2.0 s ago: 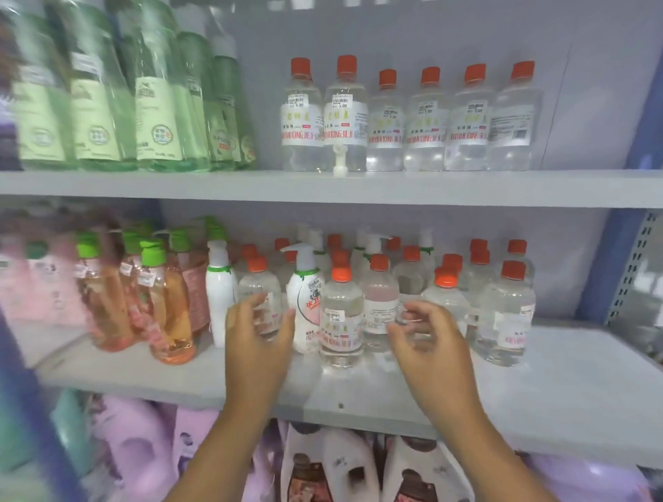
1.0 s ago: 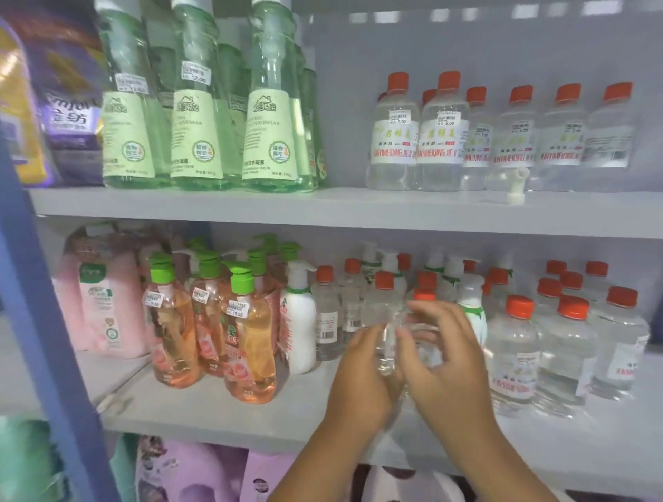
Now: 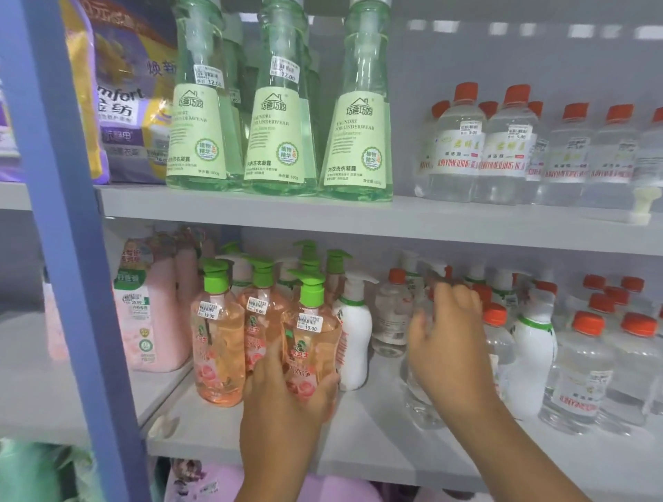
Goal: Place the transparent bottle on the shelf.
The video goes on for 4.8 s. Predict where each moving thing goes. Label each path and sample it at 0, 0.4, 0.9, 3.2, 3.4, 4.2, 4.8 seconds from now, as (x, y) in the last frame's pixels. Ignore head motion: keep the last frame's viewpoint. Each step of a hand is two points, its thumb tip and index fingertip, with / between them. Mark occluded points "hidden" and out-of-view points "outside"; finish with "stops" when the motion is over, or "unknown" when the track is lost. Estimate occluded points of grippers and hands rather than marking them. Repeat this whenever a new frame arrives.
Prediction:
transparent bottle with red cap: (427, 367) (443, 370) stops
orange bottle with green pump: (311, 350) (301, 352) (316, 353) (377, 354) stops
white pump bottle with green collar: (352, 336) (374, 329) (392, 313) hidden hidden hidden (410, 312)
white pump bottle with green collar: hidden hidden hidden (229, 347) (222, 348) (282, 385) (642, 405)
white pump bottle with green collar: hidden hidden hidden hidden (285, 297) (347, 376) outside
left hand: (336, 375)/(277, 328) (327, 382)/(270, 338) (347, 376)/(281, 335) (250, 356)/(231, 331) (241, 356)/(222, 336) (315, 429)/(283, 364) outside/(621, 395)
right hand: (422, 311)/(425, 309) (360, 313)/(363, 317) (367, 317)/(388, 304) unknown

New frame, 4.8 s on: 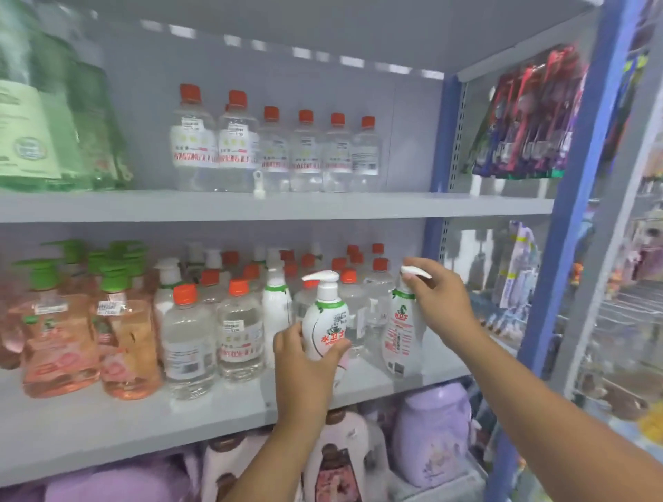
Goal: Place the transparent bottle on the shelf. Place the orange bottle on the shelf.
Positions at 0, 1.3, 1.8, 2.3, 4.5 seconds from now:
orange bottle with green pump: (56, 337) outside (19, 331) (28, 322) outside
orange bottle with green pump: outside outside outside outside (34, 317)
orange bottle with green pump: hidden outside outside (5, 299) outside
left hand: (349, 339)/(318, 327) outside (4, 334)/outside (22, 337)/(11, 340) outside
right hand: (406, 271)/(401, 262) (14, 361)/(48, 316) (19, 356)/(93, 311) (35, 350)/(92, 314) (74, 297)/(101, 290)

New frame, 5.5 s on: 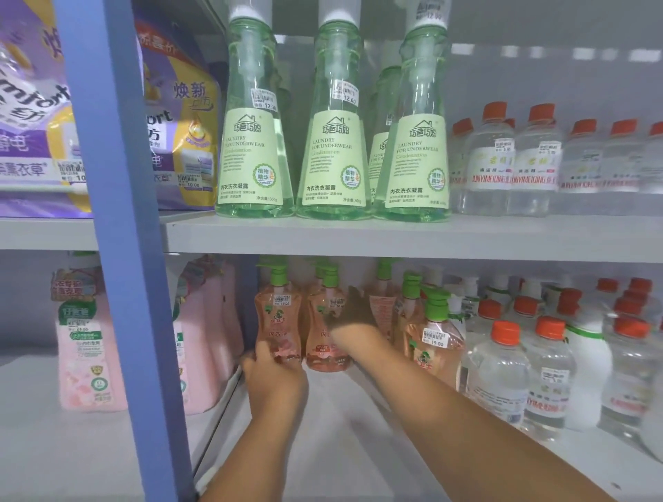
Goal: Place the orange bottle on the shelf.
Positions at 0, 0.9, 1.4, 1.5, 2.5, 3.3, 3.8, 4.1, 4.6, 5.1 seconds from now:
orange bottle with green pump: (434, 347) (368, 363) (283, 343) (279, 338) (279, 337) (278, 337) (279, 331) (278, 331) (268, 318) (268, 318)
orange bottle with green pump: (409, 316) (409, 316) (395, 323) (391, 321) (329, 340) stops
orange bottle with green pump: (382, 302) (382, 302) (382, 302) (382, 302) (381, 312) (391, 347) (385, 365) (366, 373) (292, 354) (279, 355)
left hand: (290, 358)/(277, 350) (400, 389)/(339, 343) (320, 372)/(258, 342) (318, 367)/(256, 341) (289, 369)/(265, 339) (314, 366)/(255, 334) (343, 360)/(253, 327) (289, 358)/(249, 341) (305, 358)/(272, 332) (281, 371)/(259, 327)
right hand: (325, 315)/(349, 286) (425, 359)/(442, 329) (365, 338)/(393, 343) (367, 337)/(385, 349) (366, 292)/(380, 284) (374, 340)/(385, 331) (372, 365)/(388, 329) (347, 377)/(352, 329) (313, 374)/(310, 362) (328, 362)/(340, 352)

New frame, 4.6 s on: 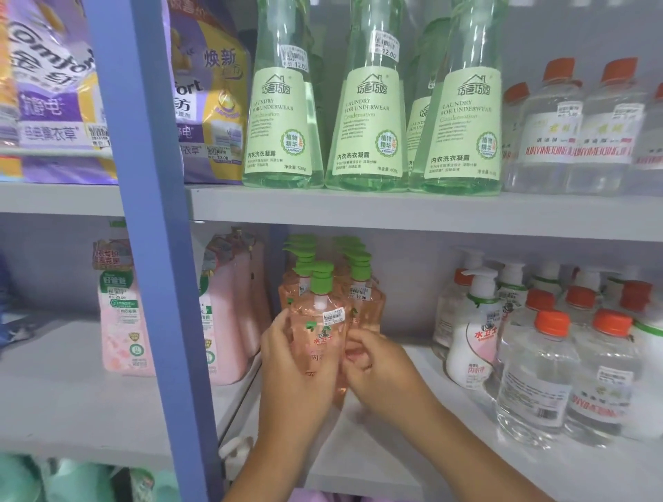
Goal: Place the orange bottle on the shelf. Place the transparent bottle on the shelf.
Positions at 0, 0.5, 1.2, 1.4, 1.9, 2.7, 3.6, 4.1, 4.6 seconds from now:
transparent bottle with red cap: (602, 381) (602, 381) (602, 381) (602, 381) (602, 381) (559, 370) hidden outside outside
transparent bottle with red cap: (539, 380) (539, 380) (539, 380) (539, 380) (537, 377) (496, 374) hidden outside outside
orange bottle with green pump: (362, 311) (356, 321) (352, 320) (349, 318) (372, 322) (372, 322) hidden hidden hidden
orange bottle with green pump: (318, 333) (305, 334) (295, 331) (290, 329) (299, 340) (299, 340) (299, 340) hidden hidden
left hand: (331, 338)/(298, 310) (306, 349)/(286, 305) (305, 352)/(281, 308) (305, 354)/(270, 313) (583, 421)/(533, 356) (543, 400)/(497, 356) unknown
right hand: (338, 354)/(336, 342) (355, 344)/(367, 335) (355, 342)/(357, 328) (350, 340)/(357, 324) (641, 399)/(645, 372) (550, 379)/(578, 339) unknown

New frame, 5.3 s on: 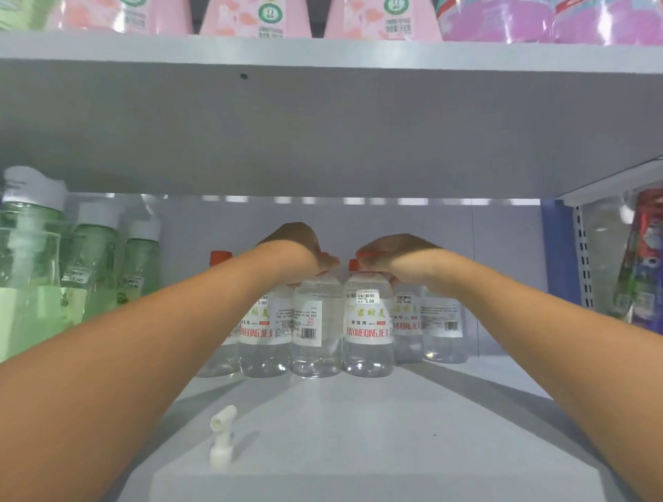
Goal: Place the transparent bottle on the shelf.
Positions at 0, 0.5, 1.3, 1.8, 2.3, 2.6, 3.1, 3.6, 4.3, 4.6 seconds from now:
left hand: (335, 260)/(316, 273) (335, 259)/(313, 270) (337, 263)/(327, 264) (325, 267)/(325, 266) (243, 231)/(234, 226) (227, 282)/(211, 283) (224, 282)/(215, 281) (185, 254)/(167, 234) outside outside
right hand: (359, 258)/(357, 261) (359, 260)/(358, 259) (360, 262)/(370, 270) (358, 264)/(372, 272) (357, 259)/(366, 264) (265, 240)/(287, 255) (254, 262)/(276, 272) (405, 334)/(407, 295) outside outside

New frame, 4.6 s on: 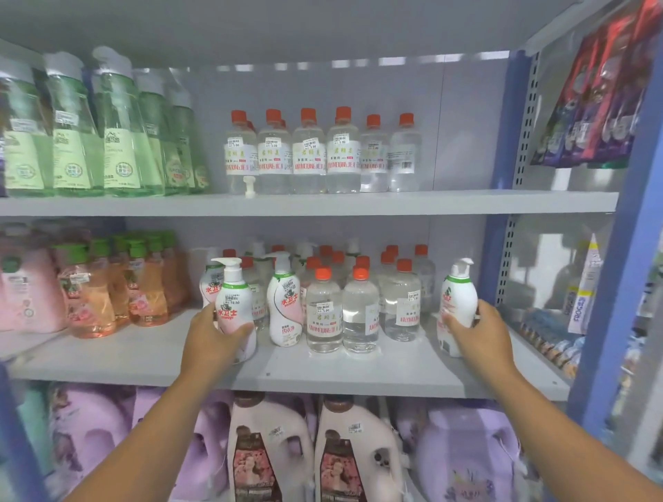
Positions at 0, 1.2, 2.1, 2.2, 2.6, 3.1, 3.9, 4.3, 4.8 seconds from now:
transparent bottle with red cap: (323, 312) (330, 181) (380, 152) (381, 153) (381, 156) (378, 157) (378, 155) (377, 156) (382, 150)
transparent bottle with red cap: (360, 313) (465, 164) (428, 149) (425, 150) (419, 154) (415, 155) (412, 157) (412, 156) (417, 150)
white pump bottle with green collar: (234, 314) (252, 334) stops
left hand: (253, 326)/(235, 310) (351, 215)/(317, 166) (397, 159)/(372, 115) (398, 159)/(373, 122) (396, 163)/(365, 140) (395, 100)/(380, 96) (390, 114)/(384, 109) (389, 115)/(381, 112) (376, 94)/(371, 90)
right hand: (444, 317)/(459, 307) (439, 184)/(466, 138) (407, 147)/(443, 112) (408, 149)/(443, 114) (399, 155)/(434, 123) (418, 99)/(421, 112) (409, 112)/(416, 121) (405, 119)/(412, 124) (419, 99)/(431, 100)

